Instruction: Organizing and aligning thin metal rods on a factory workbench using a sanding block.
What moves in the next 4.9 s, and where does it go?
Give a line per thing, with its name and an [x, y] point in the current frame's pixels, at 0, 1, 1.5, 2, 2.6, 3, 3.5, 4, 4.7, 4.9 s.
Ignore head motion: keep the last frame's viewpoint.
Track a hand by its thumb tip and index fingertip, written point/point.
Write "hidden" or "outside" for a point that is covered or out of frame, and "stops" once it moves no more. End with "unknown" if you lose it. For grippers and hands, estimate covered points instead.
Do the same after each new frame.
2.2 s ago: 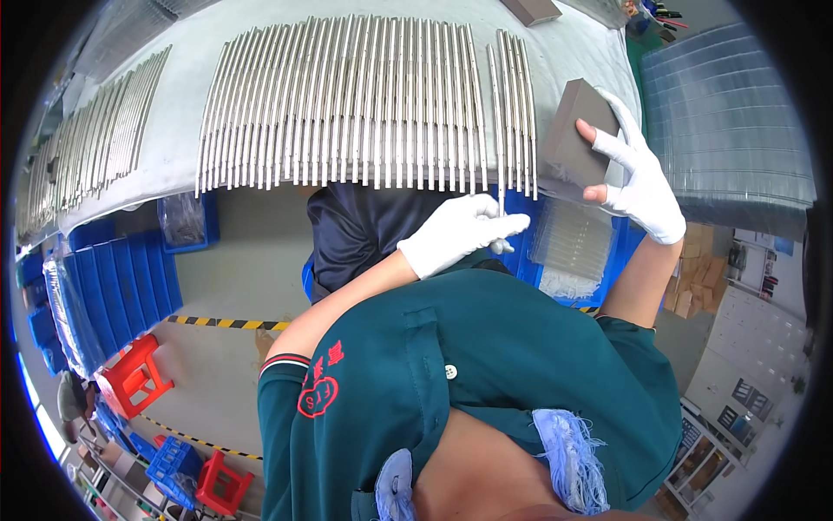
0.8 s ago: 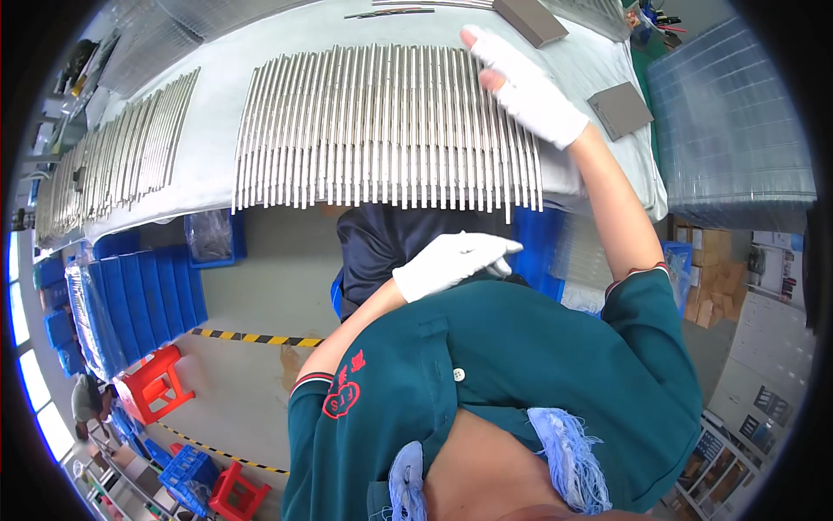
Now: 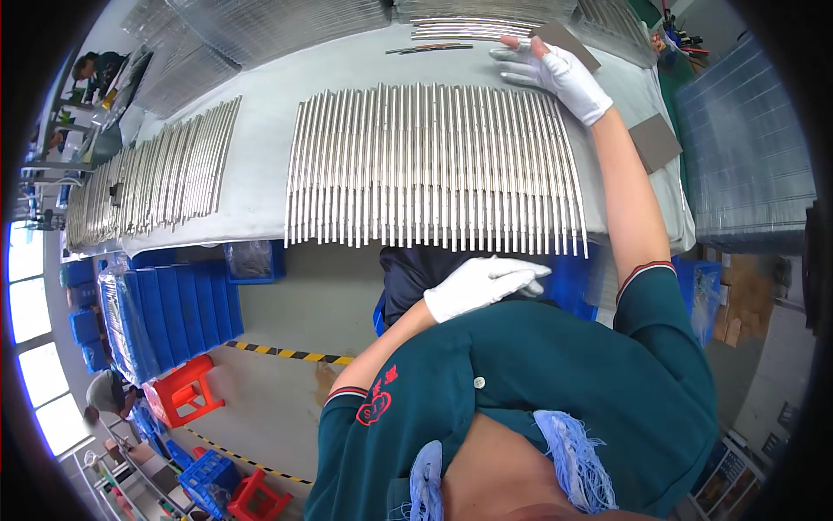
gray-brown sanding block: [653, 143] [653, 143] [653, 143] [653, 143] [653, 143] [648, 144] [588, 121] [533, 170] [465, 93] [421, 31]
row of thin metal rods: [433, 167] [446, 168] [447, 165] [436, 163] [456, 161] stops
left hand: [530, 275]/[539, 273] [351, 157]/[310, 140] [309, 173]/[305, 158] [378, 256]/[339, 188] [376, 247]/[339, 186] [391, 241]/[341, 180] [464, 264]/[424, 178] [494, 256]/[477, 177] stops
right hand: [539, 36]/[502, 39] [527, 163]/[514, 110] [422, 15]/[384, 43] [351, 28]/[309, 60] [473, 81]/[463, 23] [636, 169]/[657, 121] [585, 152]/[598, 87] [560, 203]/[547, 122] [487, 137]/[454, 70] [437, 31]/[411, 39]

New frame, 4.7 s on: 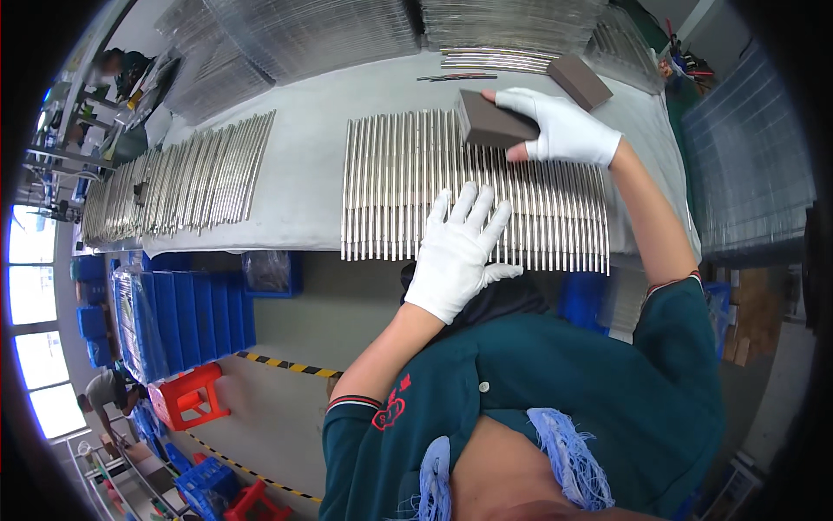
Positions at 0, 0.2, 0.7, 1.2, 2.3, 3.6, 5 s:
gray-brown sanding block: [495, 121] [456, 60] [423, 64] [457, 56] [508, 68] stops
gray-brown sanding block: [579, 81] [579, 81] [579, 81] [579, 81] [577, 78] [537, 154] [619, 57]
left hand: [516, 271]/[502, 201] [517, 272]/[506, 202] [513, 274]/[507, 203] [513, 273]/[505, 204] [517, 278]/[502, 204] [527, 284]/[534, 234] [467, 263]/[453, 214]
right hand: [513, 162]/[483, 99] [471, 61]/[444, 66] [439, 57]/[409, 72] [464, 83]/[460, 30] [578, 97]/[594, 62] [559, 185]/[530, 164] [612, 75]/[633, 61]

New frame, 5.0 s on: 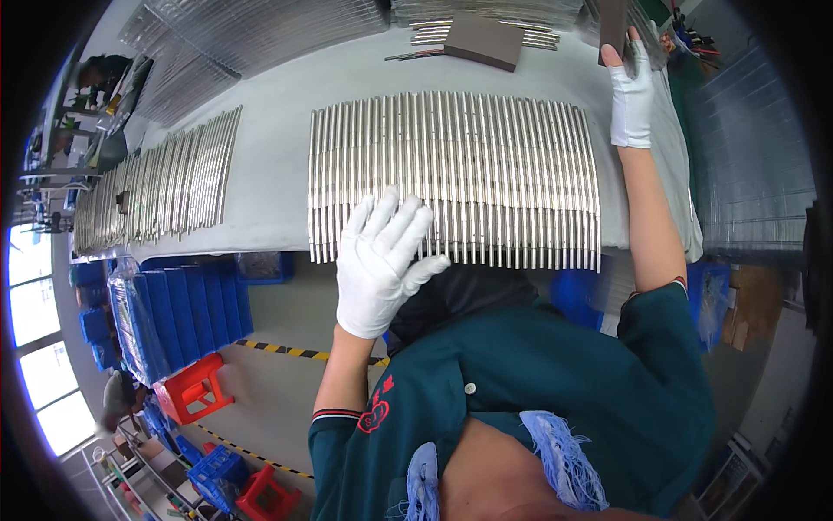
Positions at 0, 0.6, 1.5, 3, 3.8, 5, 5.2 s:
gray-brown sanding block: [613, 29] [611, 27] [627, 32] [613, 28] [613, 27] [647, 29] [610, 49]
row of thin metal rods: [454, 178] [456, 175] [454, 178] [435, 177] [435, 181] [429, 176] [428, 177]
left hand: [443, 259]/[424, 209] [376, 268]/[329, 195] [412, 211]/[373, 146] [435, 229]/[389, 149] [536, 258]/[528, 169] [546, 287]/[564, 216] [489, 282]/[490, 207]
right hand: [606, 48]/[631, 33] [610, 47]/[634, 35] [623, 66]/[652, 49] [616, 48]/[634, 42] [611, 48]/[630, 39] [631, 42]/[663, 36] [597, 63]/[626, 36]

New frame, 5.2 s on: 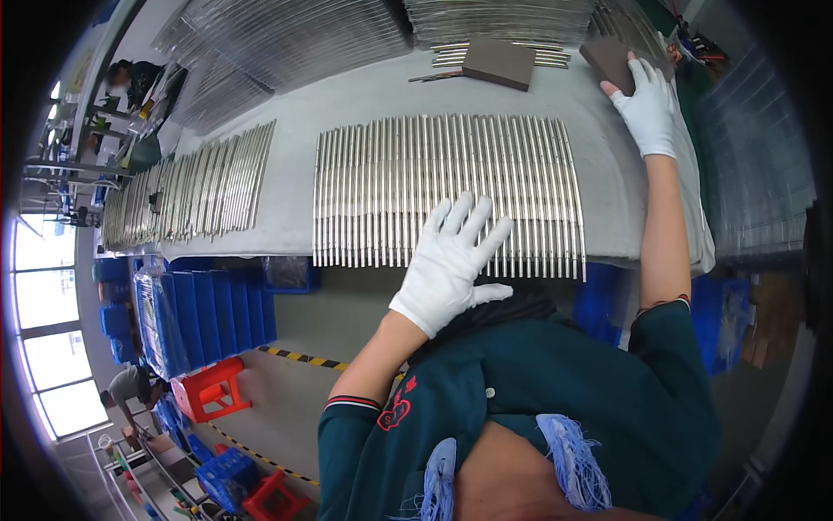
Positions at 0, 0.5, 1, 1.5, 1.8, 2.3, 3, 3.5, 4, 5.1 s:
gray-brown sanding block: [614, 64] [608, 80] stops
pair of thin metal rods: hidden hidden hidden [407, 193] [428, 182] [463, 176] [444, 175] [423, 189] [415, 172] [642, 157]
left hand: [505, 291]/[505, 219] [403, 259]/[407, 224] [409, 260]/[422, 226] [421, 265]/[419, 236] [485, 271]/[485, 230] [400, 257]/[407, 225] [406, 268]/[415, 235] [432, 273]/[442, 247] [425, 276]/[424, 244] [365, 172]/[340, 158]
right hand: [607, 79]/[633, 49] [609, 67]/[636, 42] [614, 68]/[638, 48] [562, 90]/[530, 79] [431, 171]/[415, 178] [456, 158]/[437, 148] [438, 181]/[419, 158] [414, 175]/[399, 165] [406, 184]/[391, 161] [650, 136]/[629, 117]

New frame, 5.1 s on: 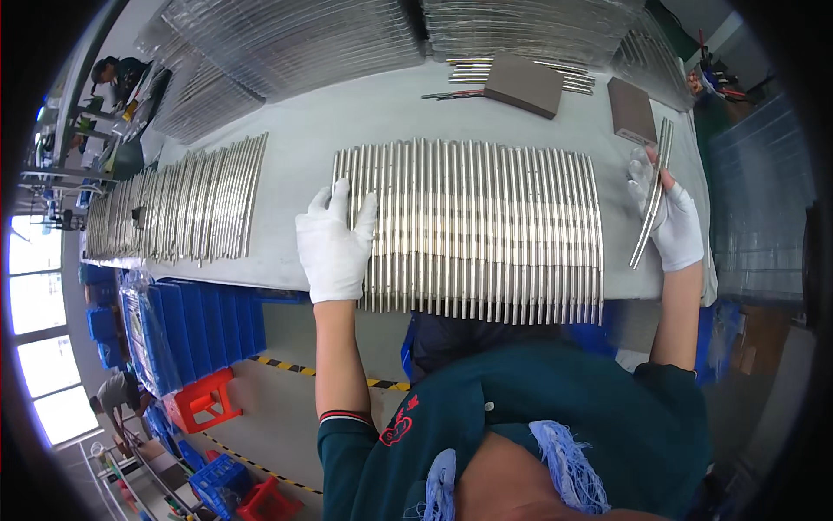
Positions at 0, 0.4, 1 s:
pair of thin metal rods: [656, 194] [702, 189] [620, 266]
left hand: [369, 200]/[340, 183] [364, 200]/[337, 184] [598, 295]/[600, 312]
right hand: [666, 174]/[647, 151] [704, 183]/[694, 154] [614, 273]/[608, 259]

